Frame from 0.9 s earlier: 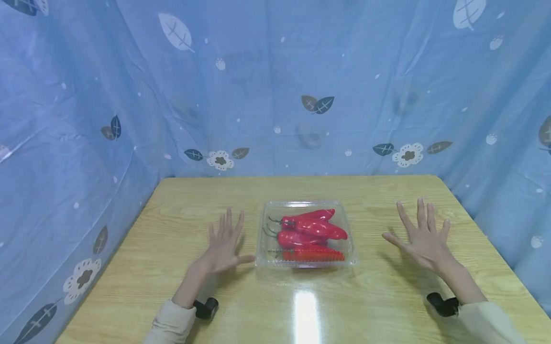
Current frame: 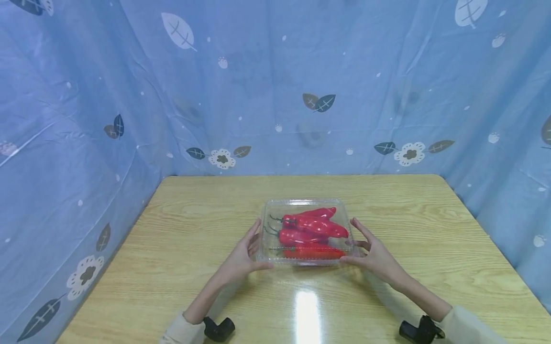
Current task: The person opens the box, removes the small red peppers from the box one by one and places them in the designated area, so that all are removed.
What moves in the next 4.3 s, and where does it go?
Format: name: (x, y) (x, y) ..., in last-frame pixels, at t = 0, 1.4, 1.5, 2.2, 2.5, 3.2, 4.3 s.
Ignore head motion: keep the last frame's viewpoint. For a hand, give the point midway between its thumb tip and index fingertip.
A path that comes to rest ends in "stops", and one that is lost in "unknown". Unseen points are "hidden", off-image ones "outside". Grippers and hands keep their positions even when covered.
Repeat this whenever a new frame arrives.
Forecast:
clear plastic clamshell box: (307, 233) (305, 232) (305, 233) (306, 233) (304, 229) (300, 220) (298, 236)
left hand: (267, 243) (264, 246) (264, 245) (260, 247) (262, 250) (261, 254) (256, 269)
right hand: (350, 238) (352, 239) (352, 238) (351, 246) (352, 215) (322, 150) (313, 174)

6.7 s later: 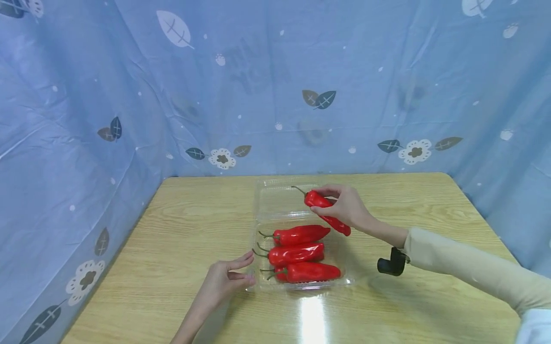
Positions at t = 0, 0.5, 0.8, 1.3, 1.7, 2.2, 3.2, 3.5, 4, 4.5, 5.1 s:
small red pepper: (328, 212) (354, 195) (352, 193) (342, 199) (337, 200) (340, 197) stops
right hand: (315, 201) (350, 179) (352, 178) (343, 185) (338, 187) (341, 185) (315, 203) (302, 225) (295, 252) (298, 270) (288, 275)

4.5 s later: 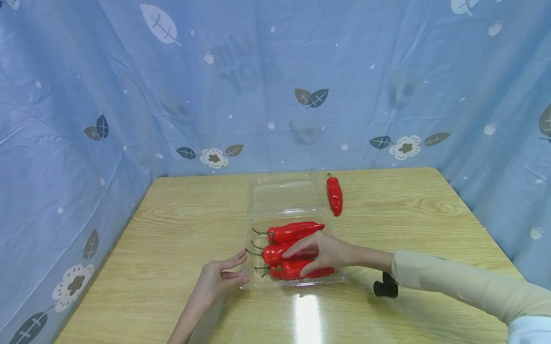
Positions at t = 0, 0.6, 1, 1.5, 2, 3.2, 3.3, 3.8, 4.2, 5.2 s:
small red pepper: (304, 269) (303, 269) (304, 268) (307, 265) (313, 257) (359, 202) (359, 199) (353, 194) (354, 192) (351, 197)
right hand: (293, 268) (283, 274) (281, 273) (283, 274) (292, 253) (355, 183) (356, 180) (353, 175) (353, 175) (350, 183)

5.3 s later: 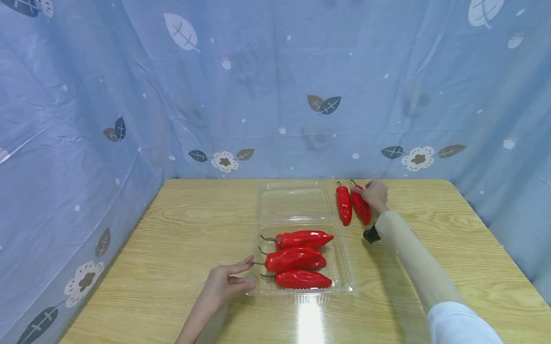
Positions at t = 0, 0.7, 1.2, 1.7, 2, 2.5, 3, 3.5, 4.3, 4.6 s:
small red pepper: (294, 259) (294, 259) (294, 259) (294, 259) (296, 260) (299, 263) (304, 266) (306, 267) (313, 271) (312, 262)
right hand: (361, 191) (367, 183) (335, 204) (291, 243) (266, 260) (270, 269) (277, 272) (280, 275) (289, 282) (284, 276)

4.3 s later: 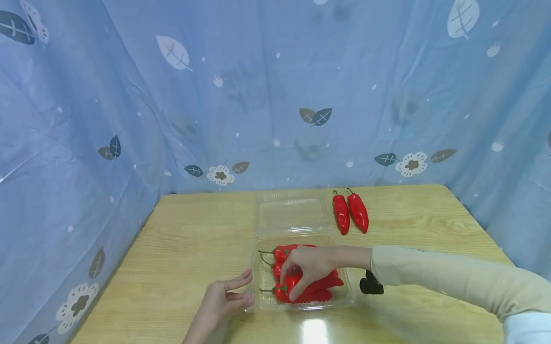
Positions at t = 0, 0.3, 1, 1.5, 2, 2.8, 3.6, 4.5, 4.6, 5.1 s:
small red pepper: (312, 281) (310, 272) (313, 288) (312, 265) (348, 243) (378, 213) (375, 207) (376, 211) stops
right hand: (287, 293) (282, 287) (296, 298) (291, 264) (334, 224) (376, 194) (376, 190) (374, 197) stops

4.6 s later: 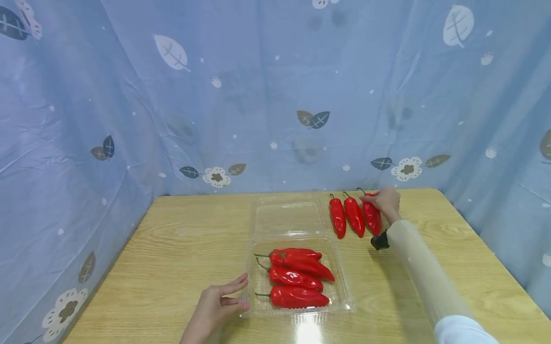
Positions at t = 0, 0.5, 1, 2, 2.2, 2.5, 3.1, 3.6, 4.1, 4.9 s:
right hand: (369, 202) (368, 203) (370, 201) (360, 201) (340, 221) (318, 246) (286, 260) (284, 262) (285, 263) (284, 271)

